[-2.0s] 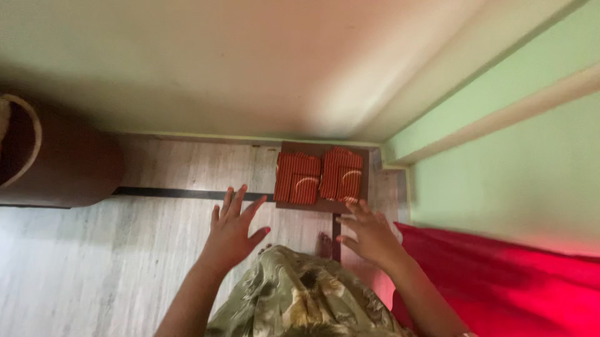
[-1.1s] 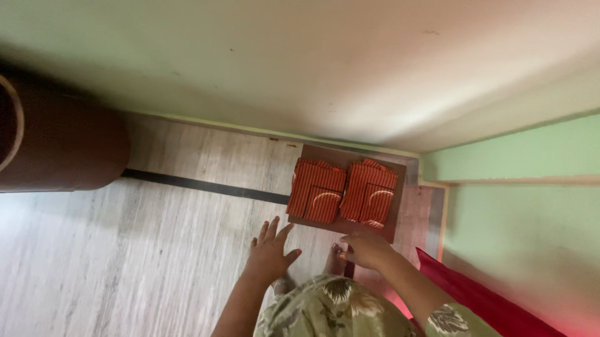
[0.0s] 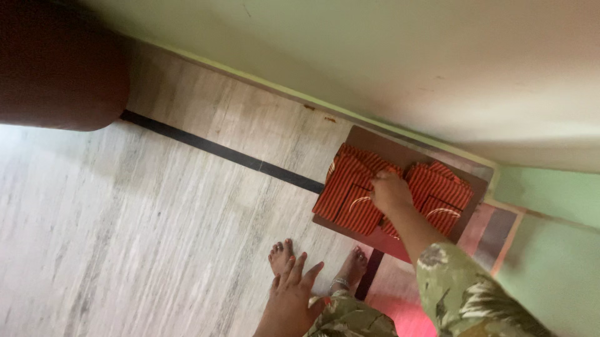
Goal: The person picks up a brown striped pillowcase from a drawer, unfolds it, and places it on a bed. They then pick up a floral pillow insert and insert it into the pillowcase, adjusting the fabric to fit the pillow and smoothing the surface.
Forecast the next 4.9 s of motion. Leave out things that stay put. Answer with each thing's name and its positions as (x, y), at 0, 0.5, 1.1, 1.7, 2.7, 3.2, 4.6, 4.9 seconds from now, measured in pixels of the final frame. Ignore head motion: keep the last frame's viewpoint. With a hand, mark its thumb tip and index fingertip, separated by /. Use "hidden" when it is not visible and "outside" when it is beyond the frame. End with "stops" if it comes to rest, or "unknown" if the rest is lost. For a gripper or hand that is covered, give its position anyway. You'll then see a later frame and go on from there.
brown striped pillowcase: (354, 192) (320, 237) outside outside outside outside outside outside
left hand: (326, 304)/(318, 266) (323, 281)/(290, 264) outside/(289, 336) unknown
right hand: (373, 196)/(373, 182) (343, 285)/(337, 281) outside outside outside outside outside outside

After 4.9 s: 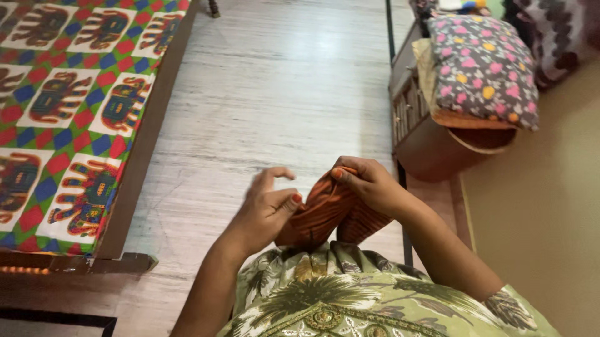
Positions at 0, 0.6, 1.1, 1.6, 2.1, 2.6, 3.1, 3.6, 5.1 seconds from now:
brown striped pillowcase: (330, 211) (292, 118) (263, 81) (241, 53) (234, 7) outside outside outside outside
left hand: (302, 193)/(303, 196) (236, 38)/(255, 59) (207, 1)/(237, 27) (195, 11)/(196, 20) (181, 12)/outside outside outside outside outside
right hand: (333, 172)/(332, 181) (351, 145)/(345, 144) (302, 44)/(308, 48) (278, 21)/outside outside outside outside outside outside

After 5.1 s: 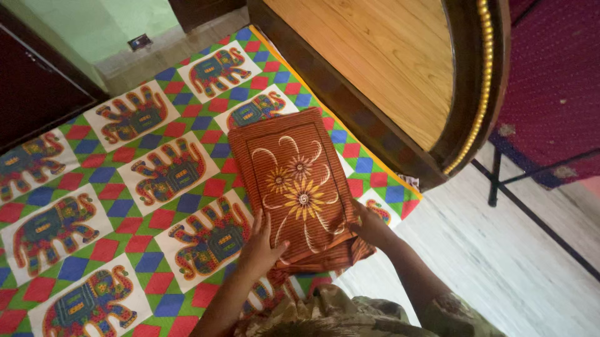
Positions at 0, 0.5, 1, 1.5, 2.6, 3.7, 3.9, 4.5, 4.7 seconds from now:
brown striped pillowcase: (295, 190) (304, 190) (302, 204) stops
left hand: (288, 241)/(264, 209) (289, 259)/(267, 216) (313, 309)/(292, 248) outside outside outside outside outside outside
right hand: (345, 226)/(351, 196) (348, 250)/(354, 216) outside/(480, 306) outside unknown

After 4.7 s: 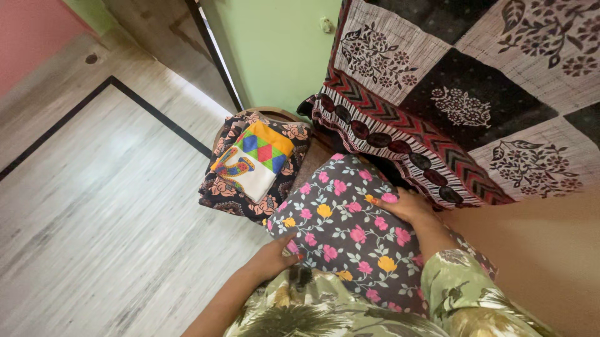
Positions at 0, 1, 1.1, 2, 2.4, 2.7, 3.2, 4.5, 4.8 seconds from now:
grey floral pillow: (367, 242) (380, 268) (381, 279) outside outside outside outside outside outside
left hand: (300, 259)/(294, 234) (291, 245)/(280, 206) (295, 248)/(284, 206) outside/(127, 329) outside outside outside outside outside
right hand: (375, 204)/(394, 188) (375, 249)/(391, 251) (383, 272)/(392, 268) outside outside outside outside outside outside

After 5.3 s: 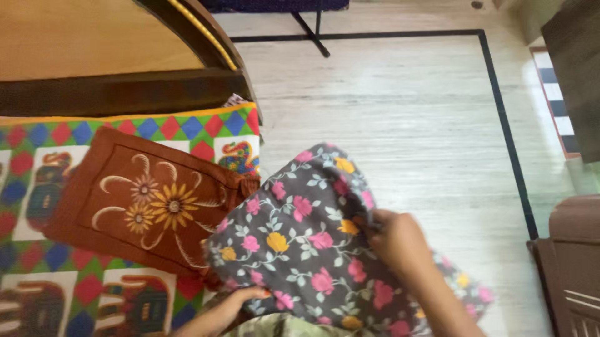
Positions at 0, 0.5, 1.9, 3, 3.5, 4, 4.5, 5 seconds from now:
brown striped pillowcase: (150, 204) (150, 204) (150, 204) (150, 204) (140, 232) (139, 237) stops
grey floral pillow: (323, 253) (288, 260) (293, 269) (293, 266) (295, 267) (291, 272) (268, 307) (275, 303)
left hand: (260, 295)/(258, 295) (238, 303)/(248, 287) (210, 273)/(223, 280) (220, 268)/(220, 260) (204, 252)/(206, 246) (195, 245)/(200, 246) stops
right hand: (365, 226)/(368, 224) (324, 238)/(325, 235) (309, 248)/(320, 244) (311, 235)/(326, 241) (312, 235)/(328, 242) (310, 241)/(320, 237) (204, 322)/(203, 294) (203, 322)/(200, 307)

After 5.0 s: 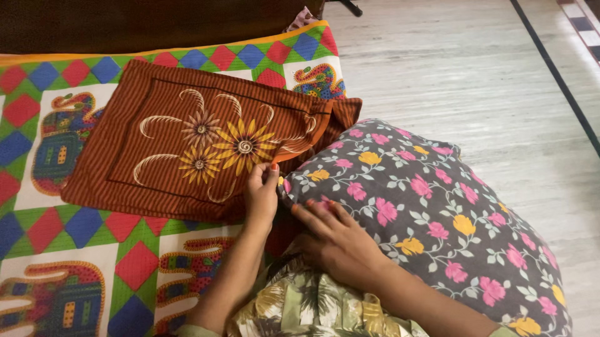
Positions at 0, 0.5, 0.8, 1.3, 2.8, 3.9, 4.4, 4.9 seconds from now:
brown striped pillowcase: (206, 140) (210, 138) (210, 136) (210, 131) (212, 107) (203, 114) (203, 122) (201, 129)
grey floral pillow: (427, 220) (429, 216) (430, 214) (429, 213) (412, 197) (399, 193) (399, 194) (405, 192)
left hand: (275, 165)/(277, 168) (287, 166)/(290, 170) (286, 165)/(291, 169) (300, 172)/(298, 173) (310, 180)/(304, 180) (291, 188)/(278, 188) (313, 132)/(315, 121) (308, 124)/(308, 127)
right hand: (308, 261)/(298, 241) (321, 223)/(305, 195) (322, 222)/(304, 196) (323, 222)/(309, 205) (405, 123)/(431, 133) (374, 120)/(398, 119) (378, 121)/(399, 124) (378, 122)/(400, 118)

